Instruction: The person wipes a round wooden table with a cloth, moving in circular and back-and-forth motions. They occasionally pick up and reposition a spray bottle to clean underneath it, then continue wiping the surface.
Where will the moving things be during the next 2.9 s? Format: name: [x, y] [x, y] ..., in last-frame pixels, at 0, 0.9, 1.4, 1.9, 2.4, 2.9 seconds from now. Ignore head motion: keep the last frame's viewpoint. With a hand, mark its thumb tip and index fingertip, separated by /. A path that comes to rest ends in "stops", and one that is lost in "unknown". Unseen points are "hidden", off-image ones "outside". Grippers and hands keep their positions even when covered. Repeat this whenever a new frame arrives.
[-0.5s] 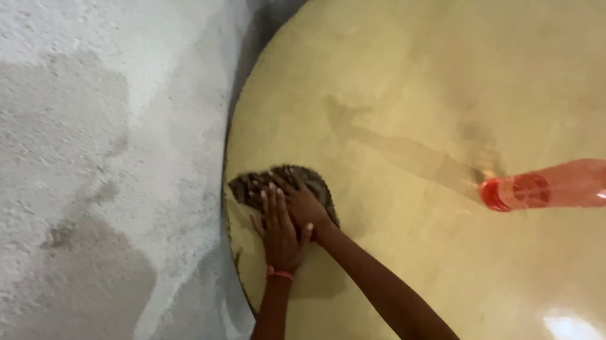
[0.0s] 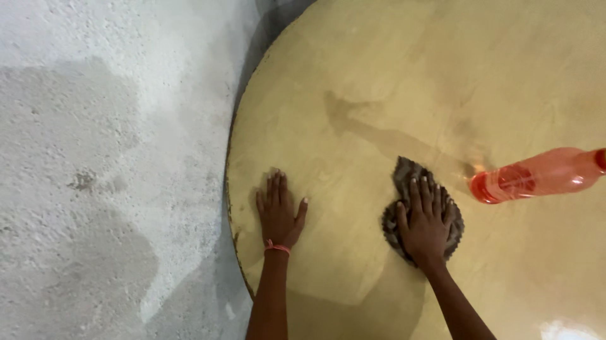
dark patterned cloth: [421, 215] [287, 168] [427, 160] [347, 74] [349, 71] [411, 94]
left hand: [305, 200]/[281, 174] [290, 198]/[269, 180] [315, 136]/[300, 106] [317, 136]/[305, 103] [314, 133]/[305, 105] [326, 112]/[314, 91]
right hand: [398, 207]/[414, 180] [265, 178]/[260, 153] [419, 138]/[445, 125] [327, 65]/[341, 51] [335, 61]/[338, 49] [395, 78]/[416, 64]

